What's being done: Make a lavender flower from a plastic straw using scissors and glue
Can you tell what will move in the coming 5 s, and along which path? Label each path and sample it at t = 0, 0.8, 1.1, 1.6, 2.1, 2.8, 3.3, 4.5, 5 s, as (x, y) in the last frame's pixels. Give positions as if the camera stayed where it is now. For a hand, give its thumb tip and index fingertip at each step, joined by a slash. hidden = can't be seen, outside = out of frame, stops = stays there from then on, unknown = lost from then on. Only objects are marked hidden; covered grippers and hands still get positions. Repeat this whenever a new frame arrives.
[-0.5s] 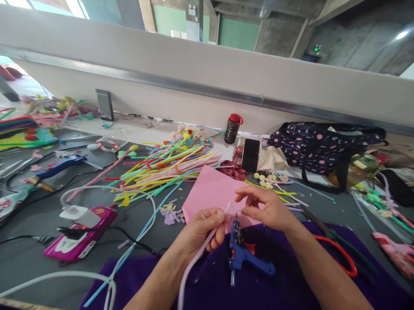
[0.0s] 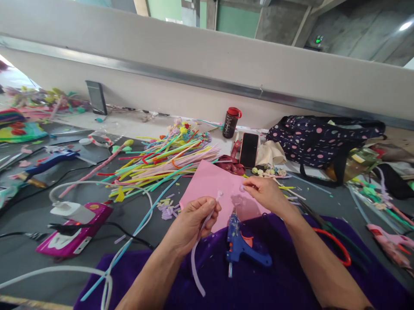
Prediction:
lavender plastic straw: (197, 242) (198, 248) (201, 251) (206, 250) (205, 250) (203, 250) (203, 253) (204, 250) (201, 256)
blue hot glue gun: (239, 245) (239, 245) (239, 245) (239, 245) (239, 245) (239, 245) (239, 245) (239, 245) (247, 242)
small lavender petal piece: (242, 188) (232, 197) (228, 201) (222, 207) (222, 206) (225, 210) (227, 213) hidden hidden
left hand: (216, 201)/(218, 211) (217, 202)/(217, 208) (221, 204)/(217, 210) (223, 204)/(221, 213) (222, 204)/(218, 211) (225, 209)/(220, 214) (228, 213)/(221, 215) (221, 205)/(217, 213) (219, 205)/(215, 213)
right hand: (246, 187)/(243, 188) (237, 195)/(236, 195) (229, 198)/(227, 202) (224, 204)/(224, 207) (226, 207)/(219, 205) (226, 211)/(228, 213) (228, 214)/(230, 216) (235, 222)/(234, 221) (258, 254)/(250, 242)

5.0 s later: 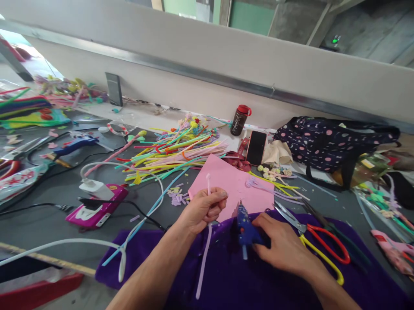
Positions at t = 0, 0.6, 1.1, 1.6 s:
lavender plastic straw: (209, 236) (205, 241) stops
blue hot glue gun: (250, 232) (274, 219) stops
left hand: (227, 194)/(223, 201) (235, 202)/(232, 208) (235, 207)/(232, 213) (236, 209)/(235, 215)
right hand: (260, 243)/(253, 232) (276, 256)/(265, 251) (277, 255)/(269, 250) (278, 251)/(266, 248)

